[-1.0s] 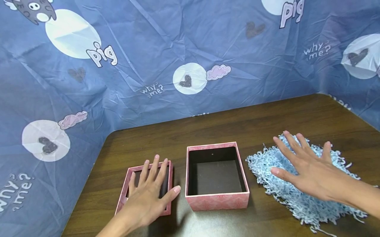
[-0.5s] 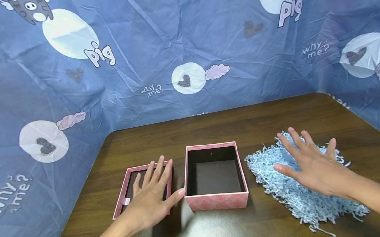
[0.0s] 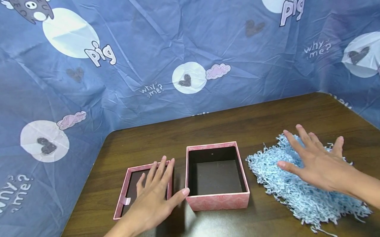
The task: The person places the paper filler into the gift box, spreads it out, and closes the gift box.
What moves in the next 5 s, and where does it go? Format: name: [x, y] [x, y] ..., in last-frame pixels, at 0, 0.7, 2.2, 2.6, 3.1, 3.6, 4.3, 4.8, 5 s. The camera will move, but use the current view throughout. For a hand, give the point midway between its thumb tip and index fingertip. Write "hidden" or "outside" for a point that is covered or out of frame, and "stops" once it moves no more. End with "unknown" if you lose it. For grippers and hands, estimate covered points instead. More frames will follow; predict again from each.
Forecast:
blue shredded paper filler: [302, 186] [302, 186] [300, 179] [301, 178] [304, 175] [308, 166] [314, 152] [314, 145] [314, 146]
left hand: [180, 170] [186, 172] [194, 173] stops
right hand: [275, 144] [278, 146] [284, 163] [290, 159] [296, 152] [307, 140] [317, 128] [318, 124] [318, 123]

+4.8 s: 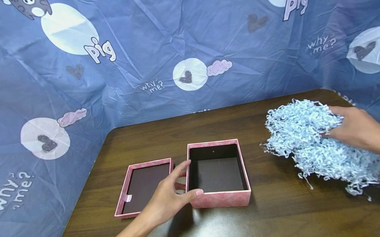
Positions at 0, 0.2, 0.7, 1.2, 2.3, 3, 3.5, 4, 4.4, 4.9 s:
blue shredded paper filler: [318, 144] [317, 144] [317, 136] [308, 131] [274, 128] [246, 137] [231, 150] [218, 165] [212, 168] [212, 169]
right hand: [321, 121] [322, 120] [321, 111] [305, 107] [267, 104] [246, 114] [230, 128] [212, 153] [206, 168] [205, 173]

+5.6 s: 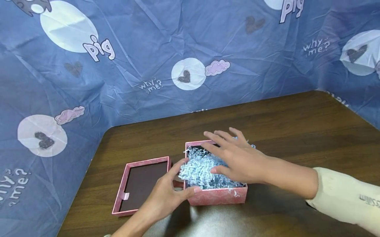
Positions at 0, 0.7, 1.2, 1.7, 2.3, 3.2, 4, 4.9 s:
right hand: [203, 156] [216, 150] [214, 159] [200, 165] [194, 168] [210, 156] [210, 165] [204, 172]

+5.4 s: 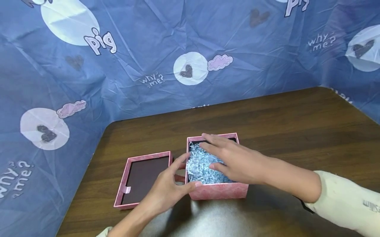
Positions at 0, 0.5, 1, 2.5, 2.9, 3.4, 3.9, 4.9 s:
pink gift box lid: [144, 180] [144, 180] [144, 180] [146, 179] [145, 179] [145, 178] [142, 175] [140, 159]
left hand: [193, 164] [187, 164] [172, 162] [126, 170] [128, 172] [128, 172] [127, 171] [124, 158]
right hand: [202, 155] [196, 155] [184, 167] [159, 187] [160, 190] [158, 193] [156, 191] [158, 175]

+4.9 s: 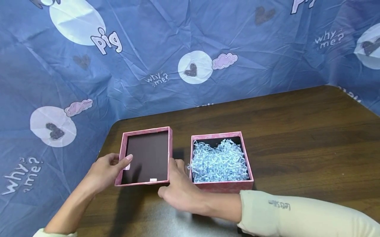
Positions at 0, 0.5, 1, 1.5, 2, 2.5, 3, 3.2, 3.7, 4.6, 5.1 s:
pink gift box lid: [145, 157] [148, 145] [155, 128] [170, 120] [189, 113] [203, 108] [210, 106] [211, 106] [213, 107] [218, 124] [221, 134]
left hand: [129, 156] [130, 146] [137, 133] [150, 128] [165, 122] [172, 116] [174, 112] [175, 112] [176, 113] [181, 127] [185, 140]
right hand: [163, 172] [168, 159] [175, 146] [194, 135] [216, 128] [231, 118] [245, 108] [245, 107] [245, 107] [245, 120] [245, 130]

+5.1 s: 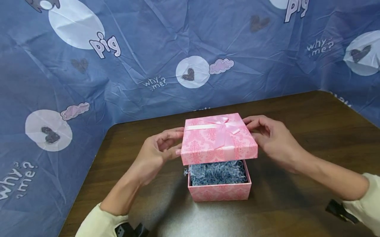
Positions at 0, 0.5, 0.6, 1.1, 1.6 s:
pink gift box lid: [218, 137] [217, 147] [216, 150] [216, 156] hidden
left hand: [183, 142] [182, 155] [183, 157] [183, 165] unknown
right hand: [241, 133] [241, 146] [241, 149] [240, 156] unknown

